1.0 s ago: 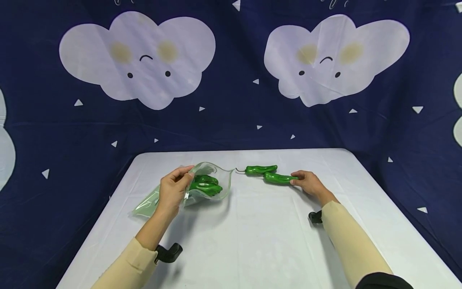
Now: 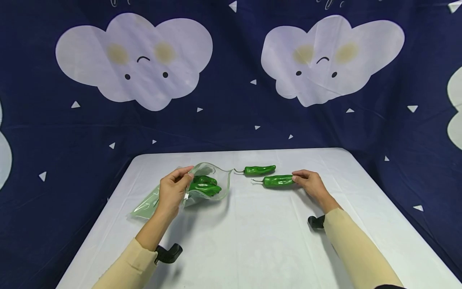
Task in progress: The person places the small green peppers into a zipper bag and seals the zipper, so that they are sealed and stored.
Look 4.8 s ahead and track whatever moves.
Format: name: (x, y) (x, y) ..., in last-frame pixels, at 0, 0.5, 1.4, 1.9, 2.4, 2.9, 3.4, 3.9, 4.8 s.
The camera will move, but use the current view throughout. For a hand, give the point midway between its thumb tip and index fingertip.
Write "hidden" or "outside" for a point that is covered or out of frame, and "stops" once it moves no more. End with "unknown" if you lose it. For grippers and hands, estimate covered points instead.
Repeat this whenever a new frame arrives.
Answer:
small green pepper: (279, 181) (276, 184) (268, 180) (260, 180) (249, 183) (233, 180) (221, 179) (212, 181) (203, 183)
right hand: (293, 175) (291, 175) (287, 177) (280, 179) (269, 181) (252, 178) (239, 176) (229, 179) (213, 180)

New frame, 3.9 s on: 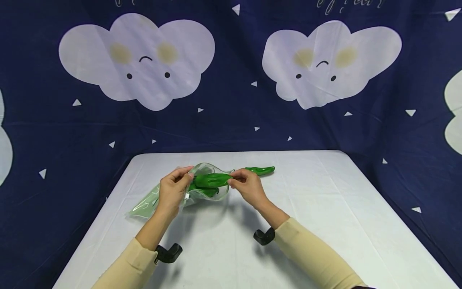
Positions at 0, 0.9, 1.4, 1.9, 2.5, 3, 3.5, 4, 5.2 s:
small green pepper: (212, 181) (203, 183) (201, 183) (201, 183) hidden hidden hidden hidden hidden
right hand: (229, 179) (214, 180) (211, 180) (227, 172) (245, 170) (256, 169) (263, 169) (268, 167) (265, 173)

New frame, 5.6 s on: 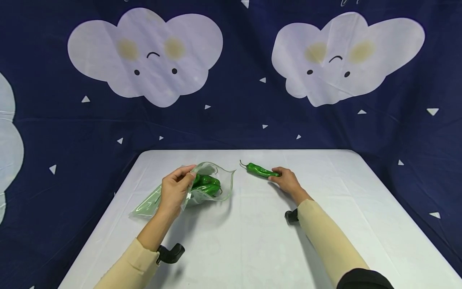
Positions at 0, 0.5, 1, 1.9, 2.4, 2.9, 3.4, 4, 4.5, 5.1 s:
small green pepper: (262, 172) (263, 172) (265, 173) (265, 178) (267, 181) (256, 186) (240, 186) (221, 185) (215, 184) (208, 183)
right hand: (272, 174) (273, 173) (276, 173) (278, 180) (283, 182) (272, 186) (255, 185) (237, 183) (229, 181) (218, 181)

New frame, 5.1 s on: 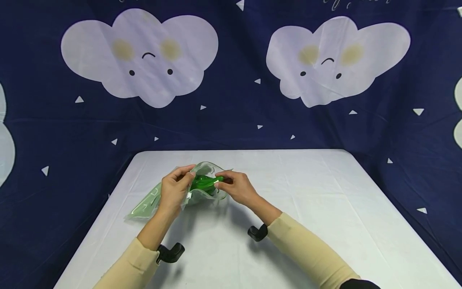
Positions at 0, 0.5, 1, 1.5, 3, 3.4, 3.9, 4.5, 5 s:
left hand: (195, 169) (195, 169) (194, 169) (194, 169) (194, 169) (194, 169) (195, 170) (207, 181) (217, 196)
right hand: (215, 181) (209, 182) (208, 182) (217, 178) (212, 183) (205, 183) (214, 181) (234, 183) (243, 186)

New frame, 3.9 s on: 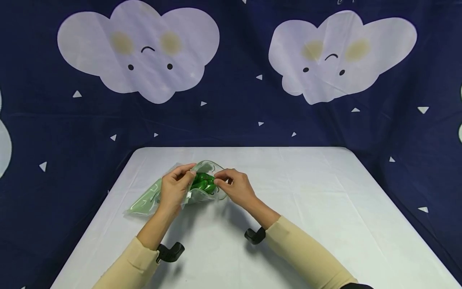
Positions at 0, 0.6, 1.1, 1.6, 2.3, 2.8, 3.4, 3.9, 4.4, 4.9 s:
clear zipper bag with green cartoon print: (181, 189) (183, 193) (185, 196) (187, 199) (188, 201) stops
left hand: (196, 168) (208, 180) (217, 195) (223, 206) (220, 217) (207, 234) (206, 248) (209, 249) (211, 246) (210, 241)
right hand: (214, 179) (235, 182) (244, 185) (246, 189) (246, 198) (242, 207) (234, 223) (220, 239) (215, 242) (214, 242)

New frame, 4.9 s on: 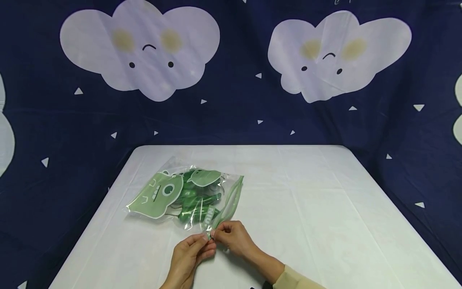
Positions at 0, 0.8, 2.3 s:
right hand: (213, 237) (221, 219) (237, 175)

